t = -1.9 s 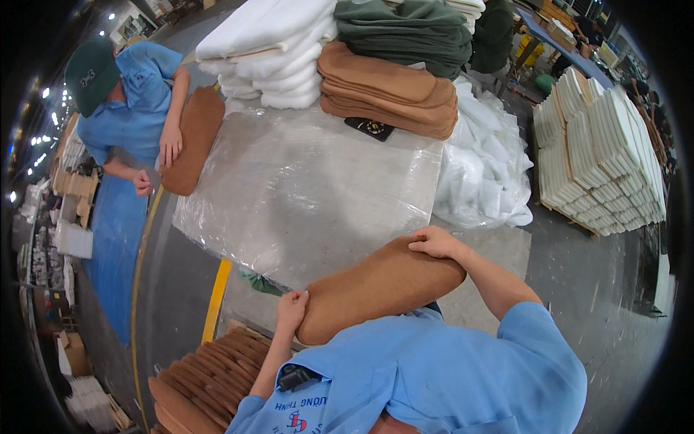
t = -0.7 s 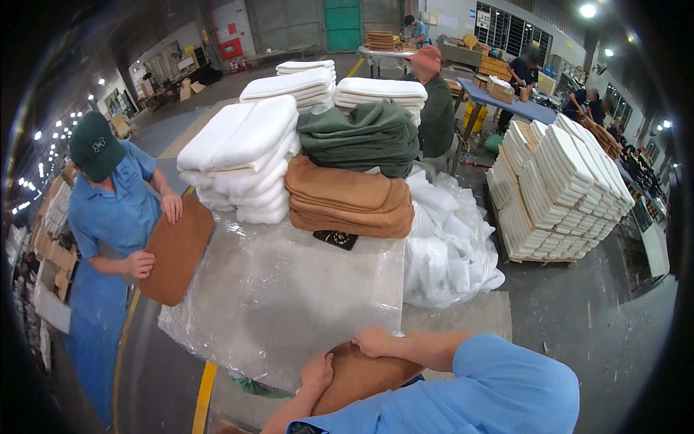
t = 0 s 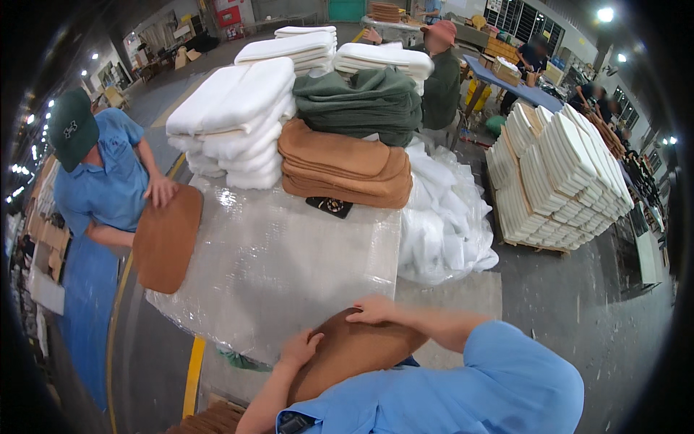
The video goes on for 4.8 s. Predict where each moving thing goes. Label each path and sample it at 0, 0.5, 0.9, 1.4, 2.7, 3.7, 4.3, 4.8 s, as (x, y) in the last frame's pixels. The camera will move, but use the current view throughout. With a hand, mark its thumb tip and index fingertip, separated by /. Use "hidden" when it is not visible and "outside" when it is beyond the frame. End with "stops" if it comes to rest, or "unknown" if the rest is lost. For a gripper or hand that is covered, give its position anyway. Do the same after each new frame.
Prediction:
brown fabric-covered chair pad: (352, 349) (350, 355) (353, 352) (355, 354) (356, 354) (316, 297) (314, 305) (314, 306)
left hand: (321, 334)/(314, 335) (309, 336)/(307, 340) (310, 330)/(308, 337) (310, 331)/(306, 337) (280, 367)/(292, 377) (274, 211)/(285, 211) (288, 220)/(298, 214) (298, 223)/(305, 218)
right hand: (350, 314)/(356, 312) (359, 306)/(365, 309) (360, 301)/(370, 305) (350, 304)/(361, 306) (394, 295)/(401, 305) (379, 316)/(355, 314) (306, 255)/(311, 248) (299, 225)/(304, 236)

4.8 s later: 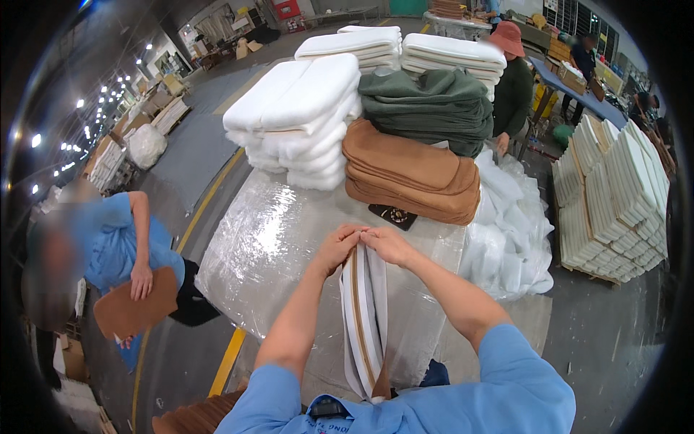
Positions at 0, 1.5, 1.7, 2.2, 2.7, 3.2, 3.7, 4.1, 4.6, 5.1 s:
brown fabric-covered chair pad: (364, 317) (367, 318) (358, 326) (343, 323) (348, 317) (362, 296) (367, 289) (364, 303) (378, 323) (385, 324)
left hand: (361, 230)/(368, 225) (345, 250)/(354, 253) (330, 250)/(337, 250) (316, 371)/(328, 360) (299, 383)/(295, 363) (276, 356)/(279, 325) (288, 337)/(285, 316) (246, 254)/(280, 252) (337, 222)/(361, 228) (341, 243)/(353, 232)
right hand: (362, 234)/(365, 244) (345, 238)/(339, 244) (328, 234)/(327, 241) (320, 234)/(326, 242) (392, 234)/(392, 240) (442, 241)/(428, 243) (447, 242)/(433, 245) (442, 319)/(429, 318) (405, 358)/(401, 368) (370, 238)/(364, 233)

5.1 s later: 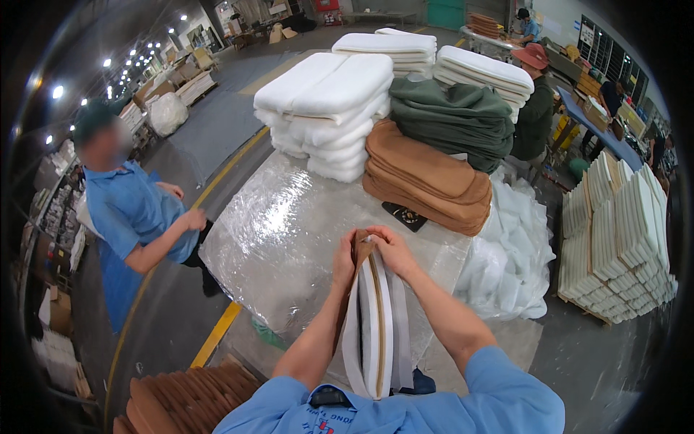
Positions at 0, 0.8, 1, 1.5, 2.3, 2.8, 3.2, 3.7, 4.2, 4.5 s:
brown fabric-covered chair pad: (376, 320) (366, 324) (358, 324) (359, 317) (363, 309) stops
left hand: (344, 236)/(357, 228) (337, 255)/(349, 241) (329, 233)/(341, 225) (334, 205)/(344, 206) (347, 200)/(357, 205) (346, 219)/(362, 224) (343, 221)/(361, 226) (343, 225)/(357, 227) (395, 194)/(397, 219) (402, 211)/(399, 229)
right hand: (373, 235)/(367, 229) (355, 202)/(340, 216) (341, 201)/(328, 214) (348, 192)/(332, 197) (358, 213)/(357, 201) (393, 234)/(389, 227) (366, 239)/(361, 221) (351, 234)/(347, 231) (347, 237)/(345, 241) (348, 242)/(347, 247)

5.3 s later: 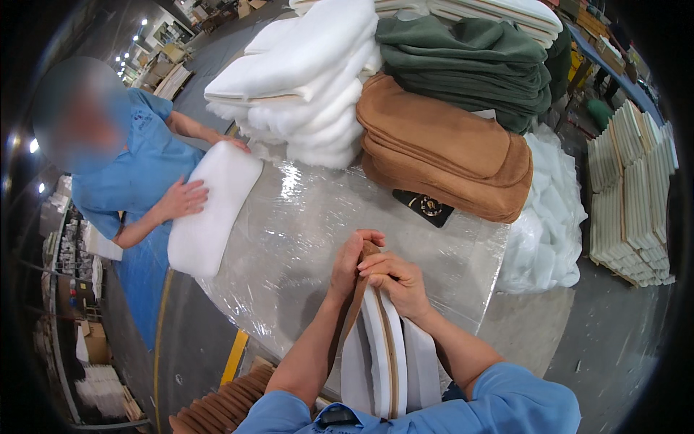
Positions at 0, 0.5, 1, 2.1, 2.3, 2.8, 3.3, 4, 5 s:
brown fabric-covered chair pad: (385, 342) (387, 344) (390, 339) (397, 349) (399, 348) (390, 344) (409, 327) (399, 361) (460, 432)
left hand: (352, 233)/(378, 238) (357, 228)/(379, 232) (361, 226)/(381, 233) (327, 311)/(333, 308) (268, 351)/(271, 349) (280, 347)/(276, 341) (317, 361)/(289, 354) (331, 378)/(334, 346) (352, 348)/(405, 335)
right hand: (368, 279)/(364, 274) (370, 265)/(370, 256) (394, 269)/(393, 264) (370, 288)/(352, 254) (369, 285)/(356, 252) (368, 279)/(366, 239) (408, 263)/(441, 215) (426, 351)/(435, 298) outside

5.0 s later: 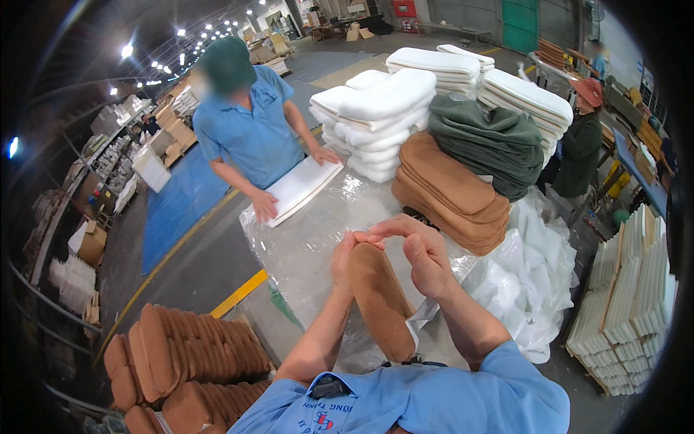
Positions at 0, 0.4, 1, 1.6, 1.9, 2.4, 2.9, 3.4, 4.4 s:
brown fabric-covered chair pad: (382, 302) (410, 326) (395, 321) (423, 277) (405, 281) (403, 285) (387, 298) (352, 306) (402, 293)
left hand: (345, 233)/(374, 242) (387, 243)/(400, 253) (388, 278)/(391, 279) (414, 307)/(398, 273) (393, 296)/(376, 262) (391, 296)/(374, 268) (372, 316)/(355, 276) (317, 319)/(303, 287) (369, 346)/(357, 322)
right hand: (409, 239)/(375, 231) (410, 255)/(376, 271) (424, 248)/(392, 255) (476, 241)/(452, 240) (435, 242)/(430, 235) (425, 242)/(420, 248) (442, 262)/(420, 272) (413, 268)/(404, 279) (434, 208)/(418, 229)

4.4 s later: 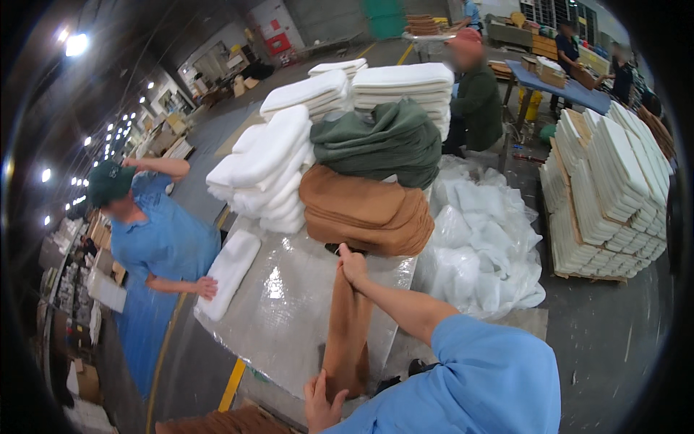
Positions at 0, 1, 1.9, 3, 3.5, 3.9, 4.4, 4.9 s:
brown fabric-covered chair pad: (347, 331) (349, 341) (339, 344) (351, 375) (328, 360) (316, 344) (325, 345) (335, 336)
left hand: (342, 390)/(320, 375) (358, 306)/(338, 301) (351, 304)/(335, 292) (387, 328)/(377, 316) (283, 385)/(280, 375) (283, 377)/(289, 372) (339, 401)/(346, 396) (329, 352)/(326, 338)
right hand: (340, 240)/(336, 266) (349, 259)/(342, 280) (333, 259)/(336, 275) (401, 296)/(387, 311) (387, 288)/(380, 302) (333, 261)/(331, 274) (317, 250)/(316, 271) (327, 262)/(327, 265)

